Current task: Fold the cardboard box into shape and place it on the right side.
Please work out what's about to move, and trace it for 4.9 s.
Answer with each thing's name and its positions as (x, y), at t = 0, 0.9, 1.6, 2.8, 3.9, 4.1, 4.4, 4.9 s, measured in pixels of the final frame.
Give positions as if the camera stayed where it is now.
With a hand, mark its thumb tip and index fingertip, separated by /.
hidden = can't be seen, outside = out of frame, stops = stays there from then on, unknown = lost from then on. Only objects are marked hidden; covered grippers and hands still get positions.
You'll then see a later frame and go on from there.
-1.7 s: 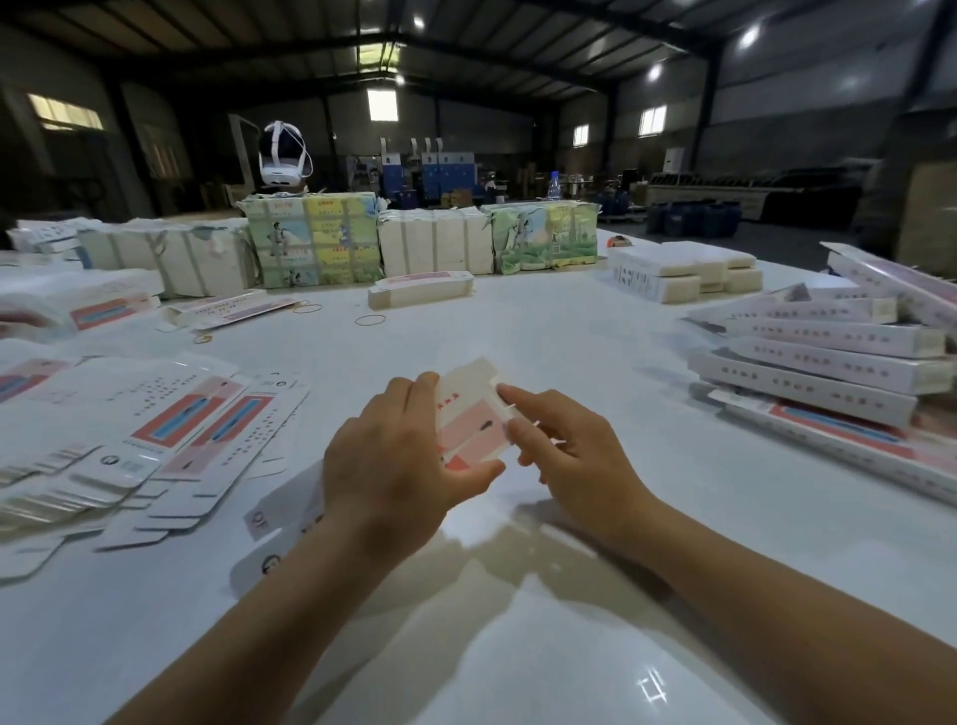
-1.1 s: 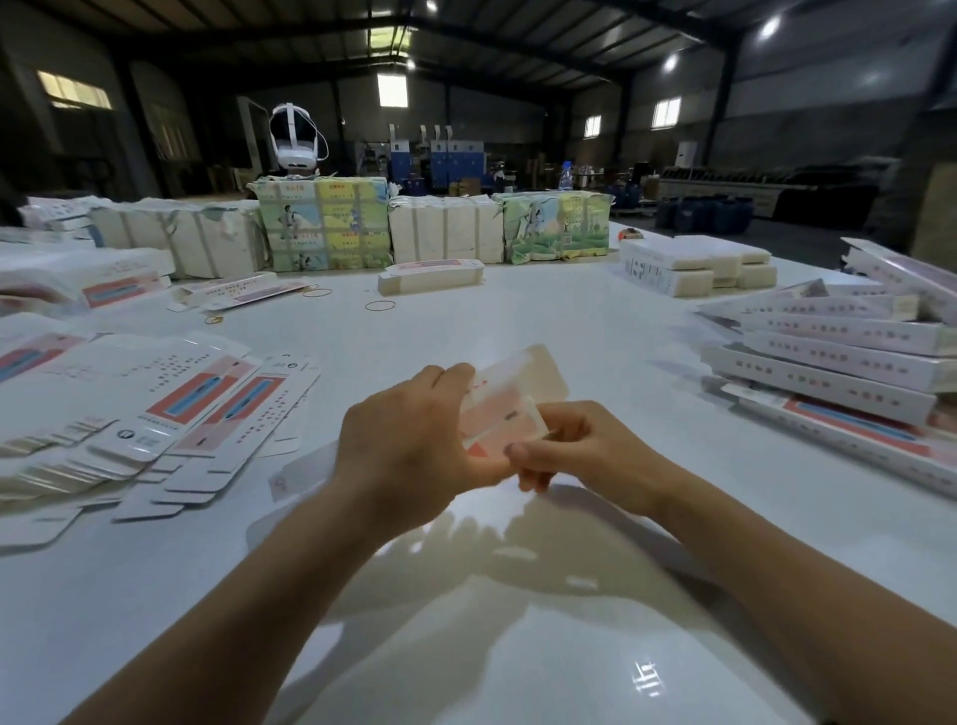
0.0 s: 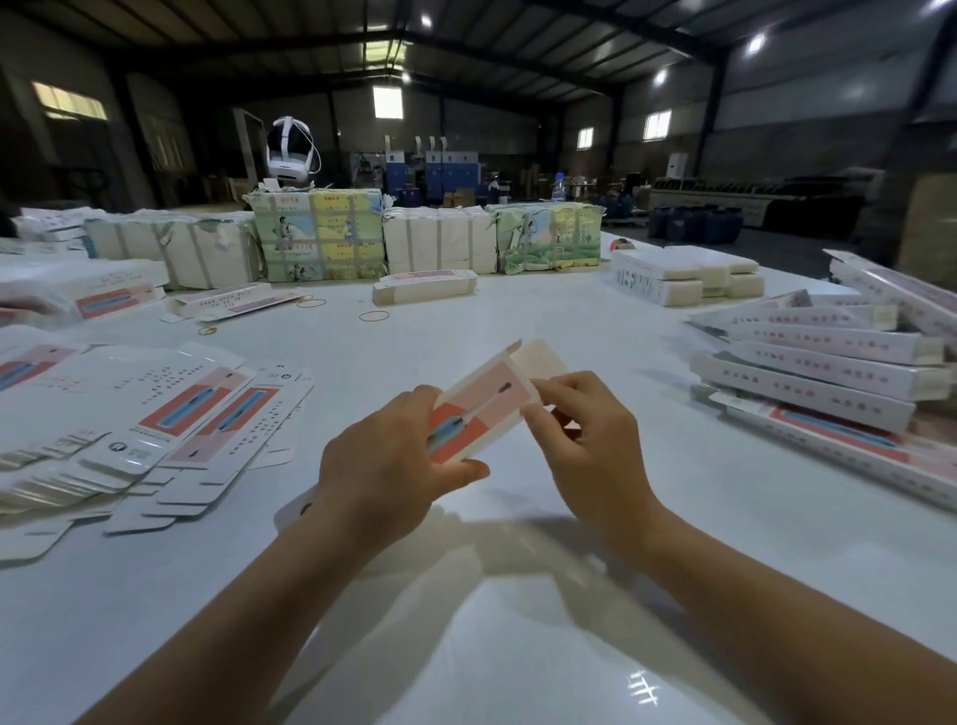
white and pink toothbrush carton: (452, 429) (465, 442) (453, 438) (461, 440) (883, 294) (882, 296) (863, 294) (863, 294)
left hand: (489, 461)/(449, 401) (508, 476)/(461, 412) (492, 456)/(449, 395) (478, 499)/(433, 430) unknown
right hand: (530, 396)/(521, 361) (519, 408)/(525, 388) (525, 391)/(506, 377) (531, 407)/(518, 418) (942, 309)/(940, 288) (945, 299)/(949, 277) (584, 368)/(570, 366) (517, 458)/(500, 448)

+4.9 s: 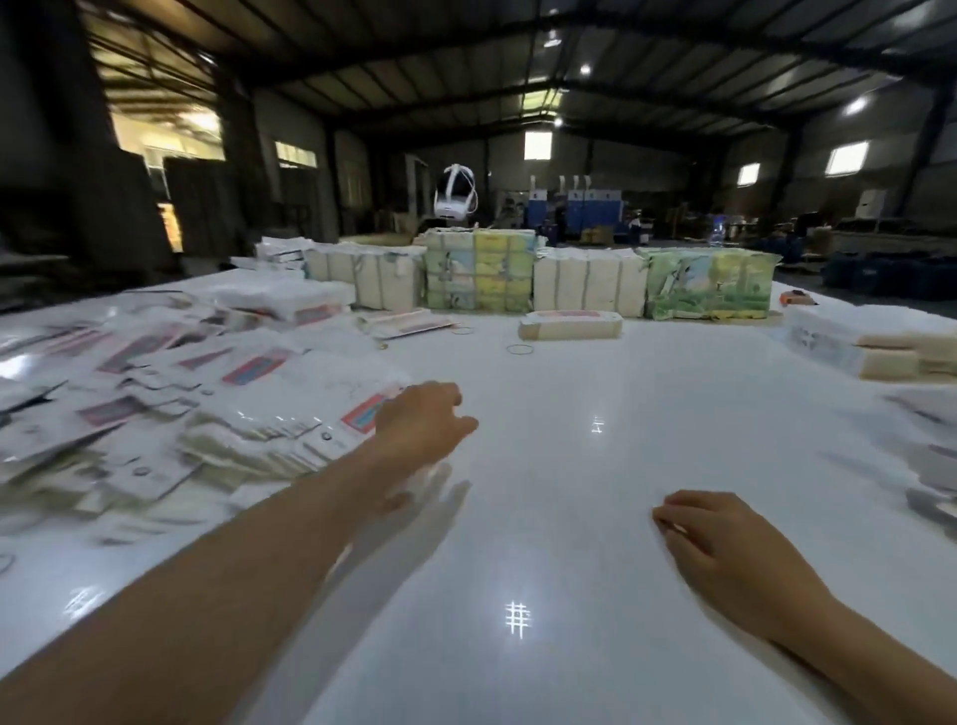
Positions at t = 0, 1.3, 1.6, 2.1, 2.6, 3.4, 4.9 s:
white and pink toothbrush carton: (363, 414) (602, 472) (613, 502) (619, 503) (607, 498) (604, 479) (618, 508)
left hand: (476, 412)/(458, 397) (530, 453)/(542, 449) (538, 459)/(543, 464) (664, 554)/(616, 443) (654, 518)/(577, 434) (651, 531)/(603, 465) (666, 541)/(612, 470)
right hand: (667, 522)/(647, 506) (712, 490)/(681, 484) (715, 470)/(702, 489) (682, 480)/(685, 424) (651, 497)/(625, 464) (683, 476)/(713, 446) (684, 481)/(675, 469)

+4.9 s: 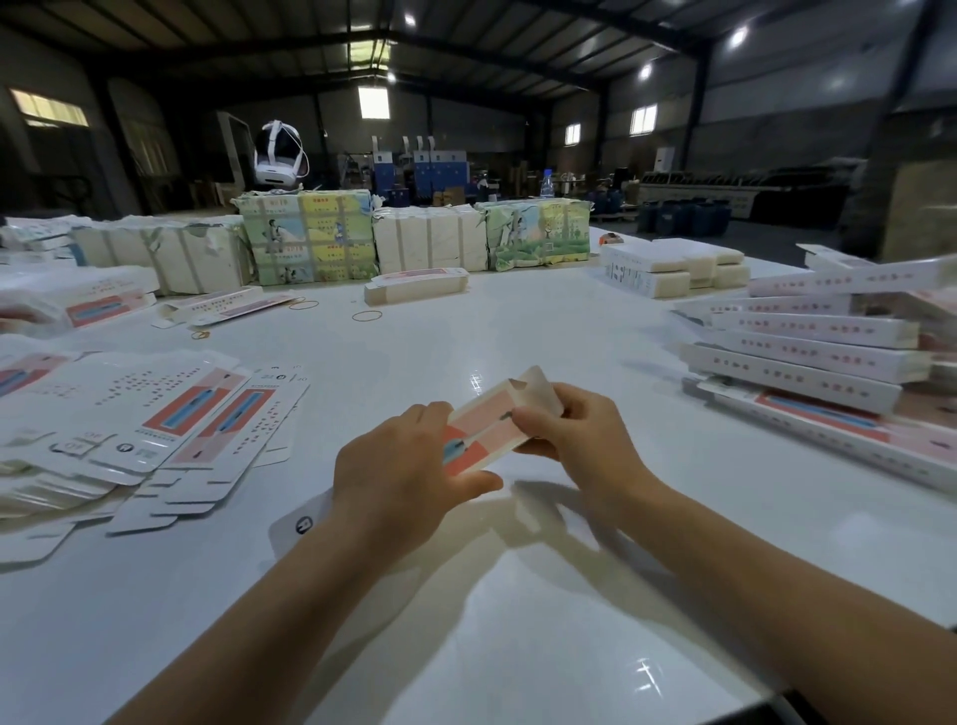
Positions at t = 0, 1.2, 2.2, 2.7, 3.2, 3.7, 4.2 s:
white and pink toothbrush carton: (453, 445) (449, 451) (450, 459) (836, 134) (955, 271) (873, 242) (873, 242)
left hand: (503, 465)/(453, 413) (472, 501)/(423, 426) (459, 503)/(438, 439) unknown
right hand: (515, 409)/(506, 399) (524, 405)/(507, 395) (487, 486)/(455, 418) (881, 177)/(883, 149) outside (491, 407)/(469, 395) (461, 447)/(446, 445)

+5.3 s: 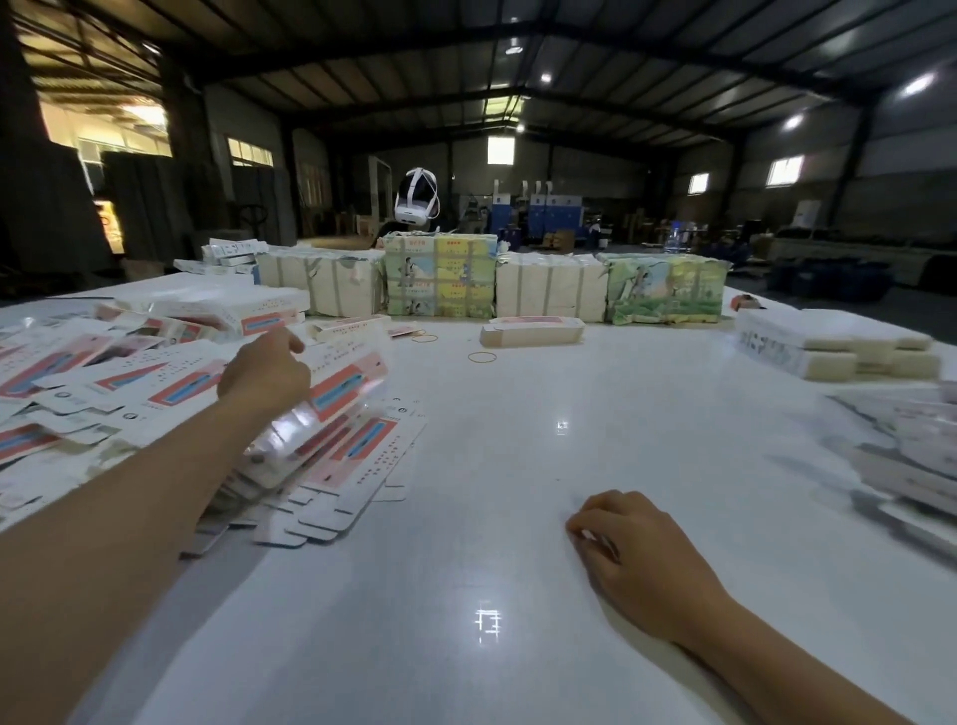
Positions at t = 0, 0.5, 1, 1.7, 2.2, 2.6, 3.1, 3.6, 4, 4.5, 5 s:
white and pink toothbrush carton: (321, 401) (554, 531) (553, 517) (544, 524) (549, 524) (534, 484) (538, 504) (541, 517) (545, 514) (543, 512) (538, 507)
left hand: (299, 369)/(302, 348) (512, 508)/(532, 491) (610, 551)/(560, 433) (619, 535)/(562, 431) (612, 573)/(569, 490) (573, 530)/(526, 479) (581, 549)/(540, 485) (586, 562)/(539, 486) (605, 560)/(549, 491) (594, 545)/(542, 475) (585, 549)/(544, 469)
right hand: (576, 527)/(558, 526) (655, 474)/(656, 494) (628, 473)/(639, 428) (589, 512)/(578, 518) (595, 539)/(589, 544) (663, 468)/(674, 456) (627, 486)/(609, 474) (622, 503)/(598, 482) (621, 507)/(645, 451) (633, 468)/(600, 474) (644, 474)/(629, 451)

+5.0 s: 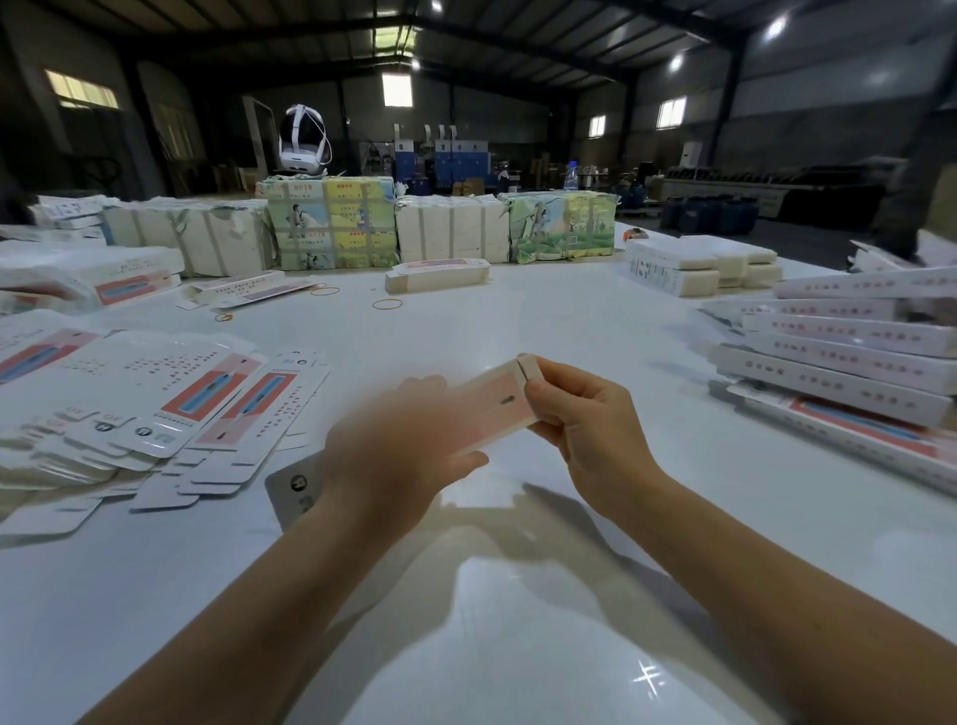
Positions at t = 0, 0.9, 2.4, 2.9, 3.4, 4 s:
white and pink toothbrush carton: (441, 431) (436, 433) (951, 143) (904, 269) stops
left hand: (482, 456)/(439, 391) (470, 475)/(422, 406) unknown
right hand: (527, 380)/(511, 359) (513, 411)/(477, 376) outside (914, 180)/(905, 152) (535, 440)/(528, 441) (525, 441)/(503, 424)

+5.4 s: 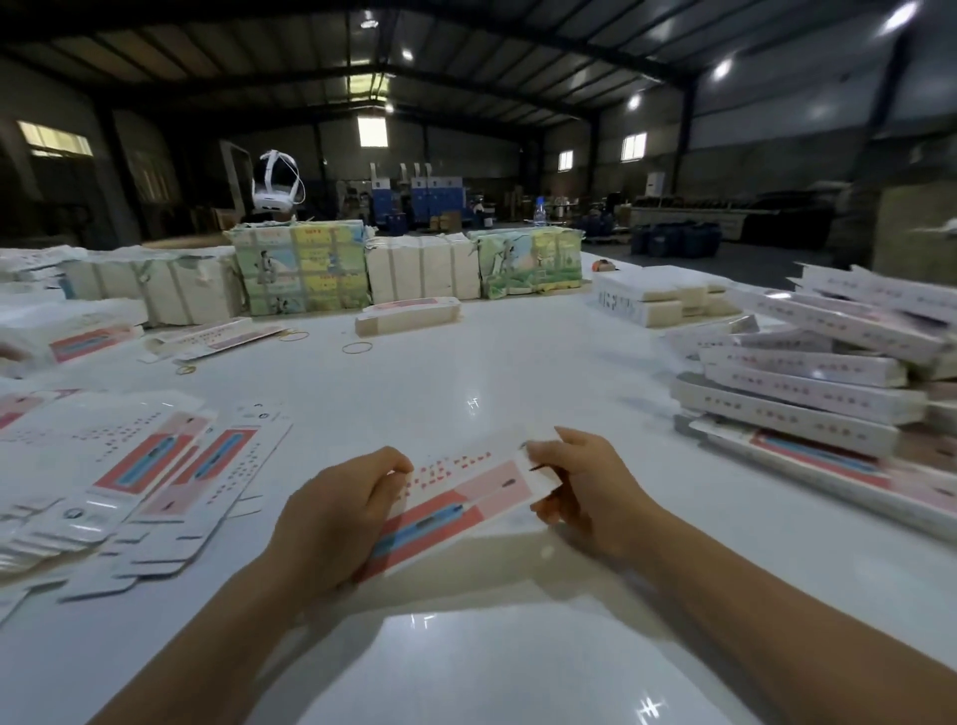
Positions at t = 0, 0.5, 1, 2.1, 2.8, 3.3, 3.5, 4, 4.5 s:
white and pink toothbrush carton: (434, 511) (425, 508) (417, 492) (424, 470) (424, 499) stops
left hand: (414, 465)/(413, 477) (485, 540)/(453, 426) (490, 510)/(435, 416) (472, 500)/(430, 453) (473, 539)/(443, 470) (483, 531)/(442, 476) (475, 520)/(435, 472) (477, 522)/(433, 475) (478, 511)/(439, 448)
right hand: (522, 453)/(522, 466) (498, 468)/(480, 460) (487, 458)/(465, 452) (514, 440)/(517, 417) (494, 460)/(500, 406) (496, 458)/(488, 444) (509, 444)/(556, 401) (492, 461)/(476, 454) (512, 449)/(505, 446)

